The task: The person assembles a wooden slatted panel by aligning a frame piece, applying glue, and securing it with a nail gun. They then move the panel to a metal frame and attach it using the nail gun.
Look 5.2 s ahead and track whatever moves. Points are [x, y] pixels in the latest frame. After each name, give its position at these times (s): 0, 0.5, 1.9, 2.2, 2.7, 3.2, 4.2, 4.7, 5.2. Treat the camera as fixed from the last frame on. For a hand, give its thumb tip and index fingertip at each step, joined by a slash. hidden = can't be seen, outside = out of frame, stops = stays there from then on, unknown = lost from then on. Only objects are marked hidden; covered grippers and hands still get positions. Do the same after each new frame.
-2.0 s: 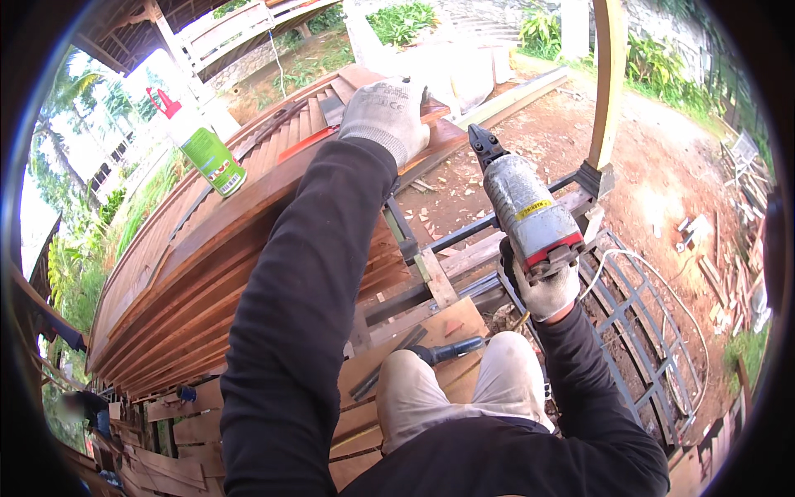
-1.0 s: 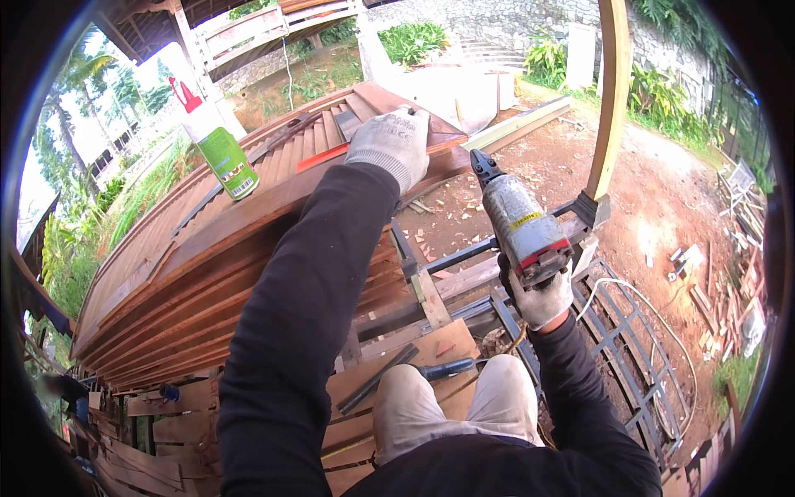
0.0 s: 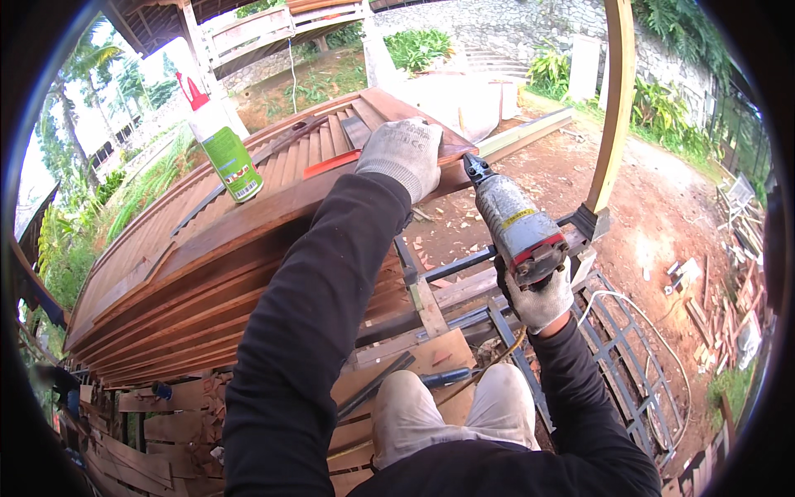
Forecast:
silver and red pneumatic nail gun: [514, 222] [513, 222] [512, 220] [554, 254] [614, 300] [728, 348] hidden [756, 169] [743, 179]
yellow air hose: [511, 350] [508, 351] [504, 359] [508, 364] [555, 433] outside [597, 456] [611, 393] [590, 326]
left hand: [427, 156]/[426, 145] [427, 157]/[425, 145] [432, 157]/[429, 142] [432, 158]/[430, 133] [435, 211]/[451, 174] [535, 454]/[547, 414] [416, 486]/[435, 475] [473, 367]/[473, 364] [441, 161]/[401, 132]
right hand: [496, 272]/[508, 244] [500, 271]/[507, 252] [503, 275]/[511, 254] [534, 297]/[537, 277] [599, 337]/[613, 319] [712, 388]/[717, 370] unknown

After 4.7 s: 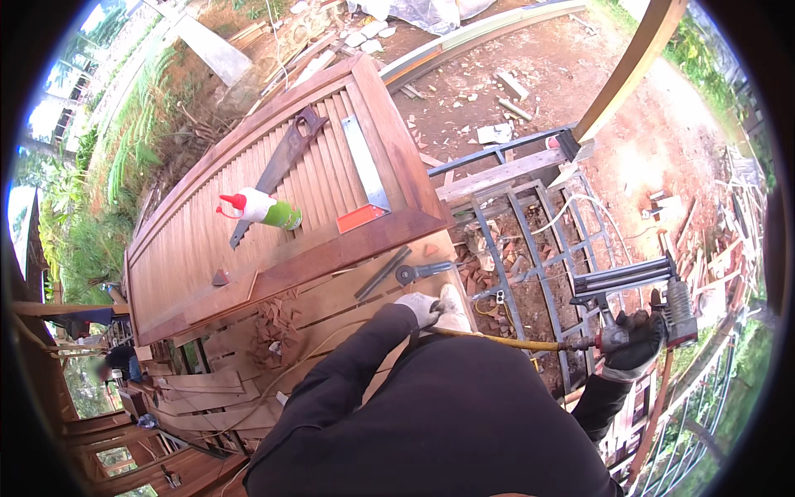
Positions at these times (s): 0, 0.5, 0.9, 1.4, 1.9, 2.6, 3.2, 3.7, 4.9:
silver and red pneumatic nail gun: [648, 306] [635, 297] [641, 237] [545, 74] [446, 69] [437, 77] [450, 92] stops
yellow air hose: [504, 340] [481, 326] [521, 298] [498, 184] [442, 135] [443, 144] [468, 177] hidden hidden
left hand: [438, 313]/[440, 306] [430, 158]/[396, 126] [431, 155]/[407, 130] [439, 157]/[413, 128] [419, 161]/[385, 135] [382, 89]/[351, 87] [419, 162]/[383, 132] [440, 202]/[404, 185] [375, 208]/[350, 203]
right hand: [658, 317]/[649, 310] [644, 307]/[639, 293] [644, 251]/[635, 235] [536, 73]/[530, 69] [451, 81]/[447, 82] [445, 93]/[442, 94] [459, 104]/[458, 111] stops

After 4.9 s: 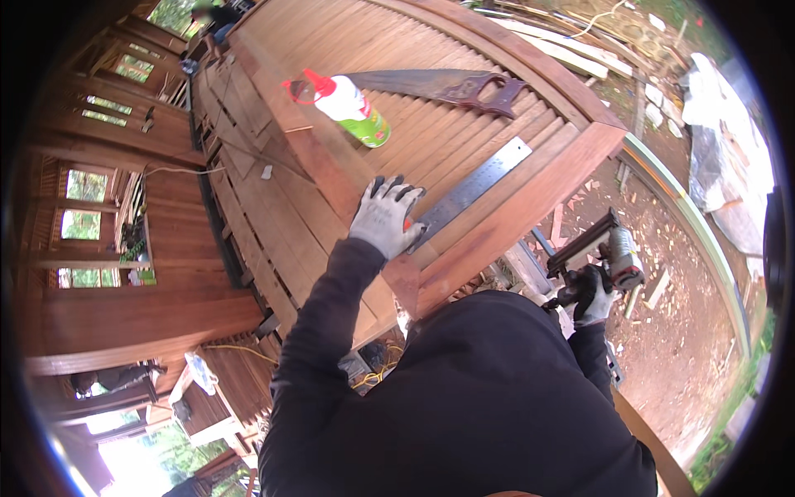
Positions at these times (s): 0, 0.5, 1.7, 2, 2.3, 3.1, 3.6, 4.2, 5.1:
silver and red pneumatic nail gun: [605, 256] [602, 270] [610, 302] [610, 300] [610, 300] [608, 300] [610, 281] [605, 247] [610, 222]
steel try square with orange handle: [460, 199] [466, 199] [480, 218] [480, 217] [480, 216] [480, 216] [468, 224] [451, 243] [456, 311]
yellow air hose: hidden hidden hidden hidden hidden hidden hidden [315, 208] [345, 224]
left hand: [421, 226]/[418, 195] [438, 231]/[425, 211] [440, 248]/[437, 229] [443, 249]/[436, 231] [439, 250]/[436, 232] [441, 249]/[436, 232] [440, 248]/[432, 230] [399, 236]/[362, 236] [401, 303]/[395, 297]
right hand: [591, 270]/[584, 269] [589, 284]/[581, 285] [595, 314]/[582, 312] [592, 312]/[582, 312] [593, 312]/[582, 311] [592, 310]/[582, 309] [594, 293]/[585, 297] [596, 252]/[591, 253] [594, 230]/[593, 235]

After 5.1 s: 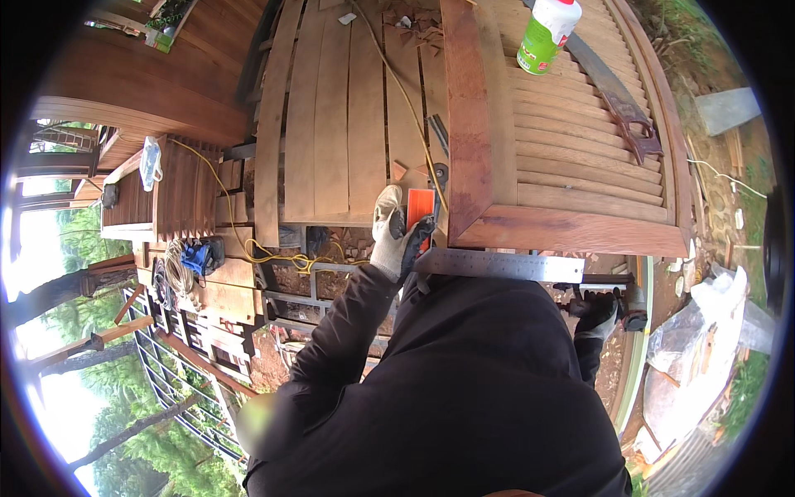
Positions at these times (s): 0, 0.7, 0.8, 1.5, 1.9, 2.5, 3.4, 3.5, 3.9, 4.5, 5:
silver and red pneumatic nail gun: [620, 299] [614, 300] [614, 297] [610, 303] [609, 301] [614, 298] [608, 304] [607, 301] [604, 316] [610, 314] [613, 297]
steel try square with orange handle: [479, 265] [493, 264] [494, 264] [497, 266] [496, 264] [497, 267] [497, 265] [496, 260] [501, 163] [462, 125] [462, 125]
yellow air hose: [407, 106] [415, 113] [413, 99] [401, 29] [402, 17] [412, 108] [406, 23] [427, 69] [485, 251] [545, 273] [593, 279]
left hand: [430, 216]/[424, 205] [437, 227]/[432, 207] [436, 236]/[434, 212] [428, 229]/[429, 215] [421, 230]/[421, 220] [437, 227]/[438, 213] [424, 224]/[426, 214] [411, 226]/[411, 216] [426, 113]/[425, 117] [638, 238]/[652, 214] [677, 203]/[670, 191]
right hand: [603, 293]/[600, 295] [602, 294]/[597, 295] [597, 293]/[592, 297] [596, 300]/[595, 295] [592, 297]/[590, 294] [589, 294]/[588, 298] [592, 301]/[590, 300] [590, 299]/[589, 297] [593, 309]/[594, 306] [594, 311]/[594, 306] [598, 296]/[609, 293]

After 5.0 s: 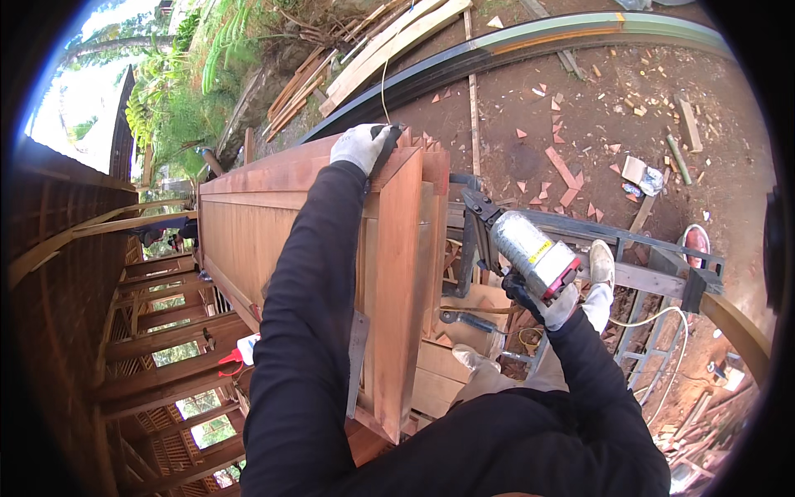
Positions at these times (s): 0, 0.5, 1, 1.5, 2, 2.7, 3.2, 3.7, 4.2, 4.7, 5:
silver and red pneumatic nail gun: [522, 248] [502, 228] [506, 221] [501, 213] [503, 224] [502, 225] [500, 223] [498, 220] [537, 240] [590, 314] [599, 296]
yellow air hose: [475, 311] [473, 283] hidden hidden hidden hidden [475, 300] [477, 302] hidden hidden hidden
left hand: [388, 130]/[385, 133] [389, 144]/[387, 142] [396, 142]/[389, 146] [394, 145]/[390, 146] [394, 143]/[388, 148] [396, 142]/[392, 146] [396, 142]/[392, 146] [397, 143]/[393, 147] [382, 139]/[381, 136] [410, 141]/[407, 131] [474, 243]/[473, 206]
right hand: [511, 285]/[513, 261] [499, 262]/[496, 236] [501, 261]/[501, 249] [495, 253]/[495, 239] [500, 264]/[504, 246] [499, 265]/[505, 244] [500, 263]/[501, 241] [496, 263]/[500, 236] [529, 273]/[530, 255] [579, 329]/[580, 307] [592, 312]/[589, 292]

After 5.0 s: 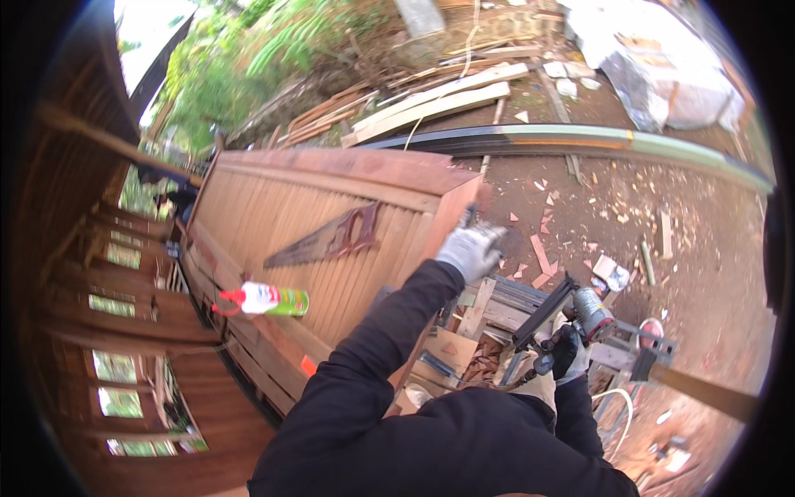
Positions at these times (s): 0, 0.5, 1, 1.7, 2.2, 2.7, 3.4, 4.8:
silver and red pneumatic nail gun: [575, 317] [532, 283] [455, 290] [322, 396] [329, 408] [396, 332] [444, 281] [397, 385]
yellow air hose: hidden [277, 358] [304, 391] [305, 403] [342, 495] [319, 435] [362, 437] [356, 469]
left hand: [496, 252]/[501, 228] [480, 378]/[488, 356] [453, 396]/[455, 373] [389, 438]/[375, 432] [380, 465]/[369, 461] [400, 449]/[397, 419] [403, 442]/[411, 425] [343, 476]/[359, 464]
right hand: [569, 328]/[567, 315] [529, 285]/[523, 269] [455, 305]/[447, 306] [332, 417]/[311, 391] [391, 406]/[357, 363] [399, 326]/[394, 320] [430, 258]/[445, 263] [382, 380]/[407, 367]

